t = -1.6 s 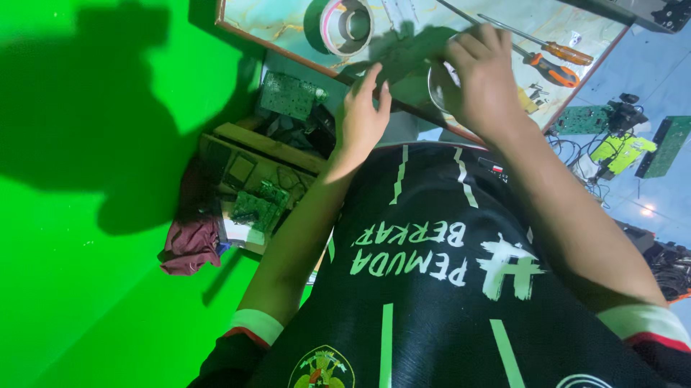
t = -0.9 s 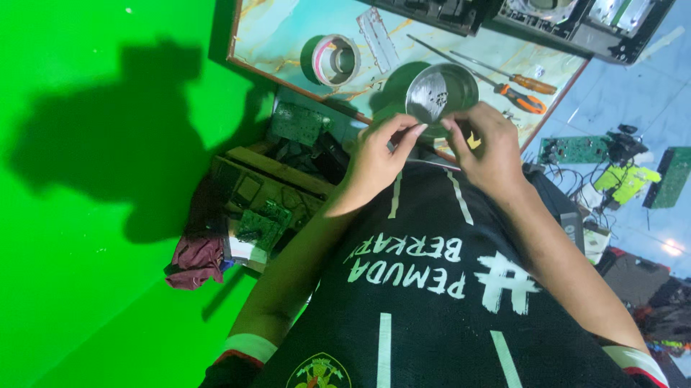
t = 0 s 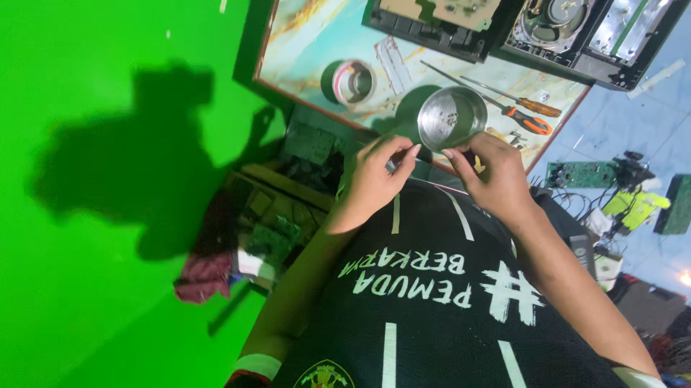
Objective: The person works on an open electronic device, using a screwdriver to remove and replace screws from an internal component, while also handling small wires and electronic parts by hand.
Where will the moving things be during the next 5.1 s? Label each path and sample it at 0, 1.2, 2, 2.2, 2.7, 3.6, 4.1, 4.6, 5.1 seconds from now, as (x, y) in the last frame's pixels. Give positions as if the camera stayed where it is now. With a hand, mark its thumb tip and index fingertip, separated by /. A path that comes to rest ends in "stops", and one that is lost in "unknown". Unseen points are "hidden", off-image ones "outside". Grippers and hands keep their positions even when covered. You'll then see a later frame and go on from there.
left hand: (415, 151)/(409, 146) (318, 90)/(325, 62) (381, 126)/(378, 122) (380, 130)/(390, 119) (400, 116)/(407, 109) (488, 72)/(484, 66) (572, 230)/(607, 210) outside outside
right hand: (448, 155)/(456, 152) (347, 139)/(354, 122) (427, 164)/(432, 163) (437, 167)/(444, 161) (443, 160)/(450, 148) (538, 138)/(558, 126) (597, 278)/(635, 271) outside outside

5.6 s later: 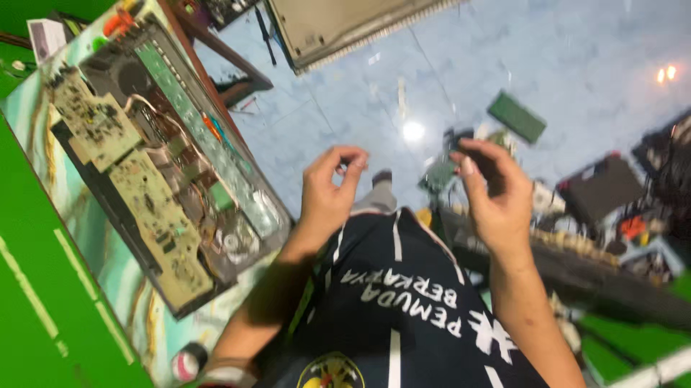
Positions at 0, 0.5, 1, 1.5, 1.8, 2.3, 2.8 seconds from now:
left hand: (361, 158)/(362, 155) (285, 56)/(287, 55) outside (69, 7)/(66, 7) outside (11, 28)/outside (68, 52)/(35, 65)
right hand: (466, 163)/(467, 143) (386, 16)/(380, 5) outside outside outside outside (78, 62)/(51, 53)

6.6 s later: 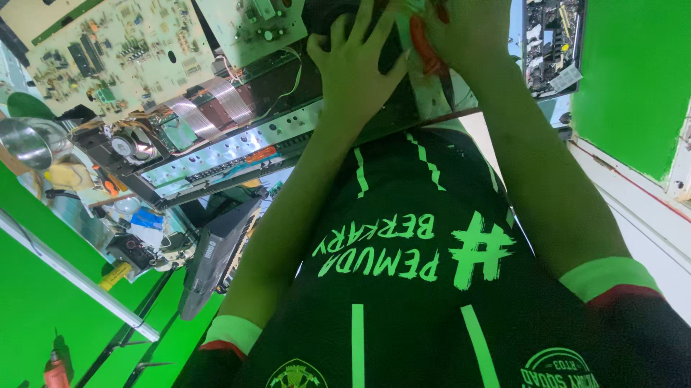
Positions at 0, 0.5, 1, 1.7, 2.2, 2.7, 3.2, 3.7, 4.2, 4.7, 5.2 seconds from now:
left hand: (409, 49)/outside (329, 12)/outside outside outside (340, 3)/outside (338, 2)/outside outside outside (287, 35)/(351, 0) (202, 168)/(226, 142) (163, 185)/(190, 157)

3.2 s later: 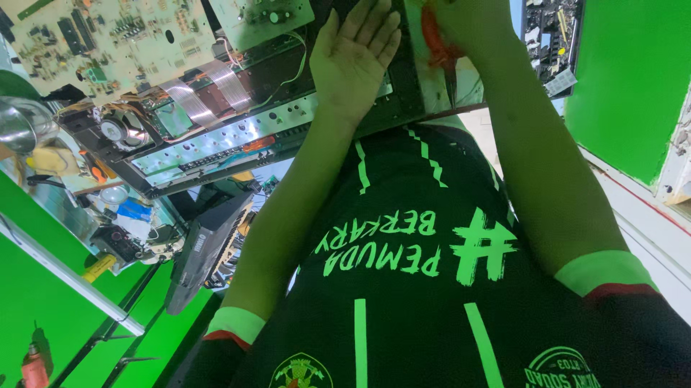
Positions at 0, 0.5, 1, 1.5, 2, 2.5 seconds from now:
left hand: outside outside (271, 31)/outside (181, 161)/(207, 135) (141, 176)/(171, 148) (138, 166)/(133, 147)
right hand: outside/(427, 4) outside (337, 79)/(331, 67) (202, 150)/(199, 140) (161, 156)/(160, 147) (184, 130)/(188, 122)

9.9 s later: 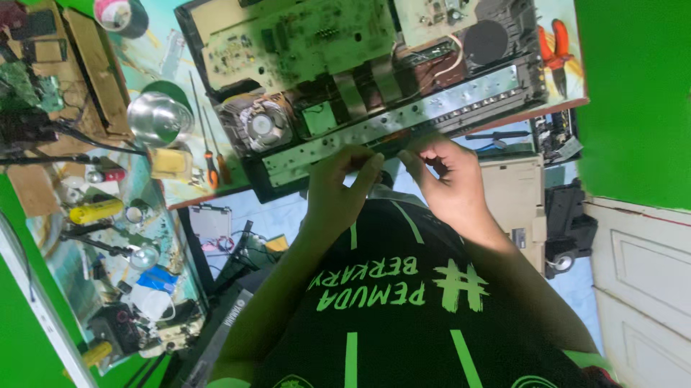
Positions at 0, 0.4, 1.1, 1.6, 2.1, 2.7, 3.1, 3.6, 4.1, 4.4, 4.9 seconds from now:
screwdriver with translucent orange handle: (387, 139) (387, 139) (387, 139) (389, 110) (343, 111) (363, 125) (373, 139) (362, 158) (345, 156) (337, 156) (327, 151)
left hand: (378, 160)/(376, 155) (356, 142)/(357, 130) (362, 141)/(362, 127) (358, 131)/(360, 123) (306, 155)/(306, 141) (290, 155)/(291, 137) (290, 170)/(277, 139) (287, 157)/(276, 135) (287, 164)/(280, 139) stops
right hand: (405, 155)/(410, 155) (412, 127)/(410, 119) (400, 123)/(396, 110) (395, 114)/(393, 102) (324, 130)/(324, 124) (293, 149)/(290, 147) (311, 146)/(311, 144) (305, 148)/(301, 147) (295, 149)/(294, 146) stops

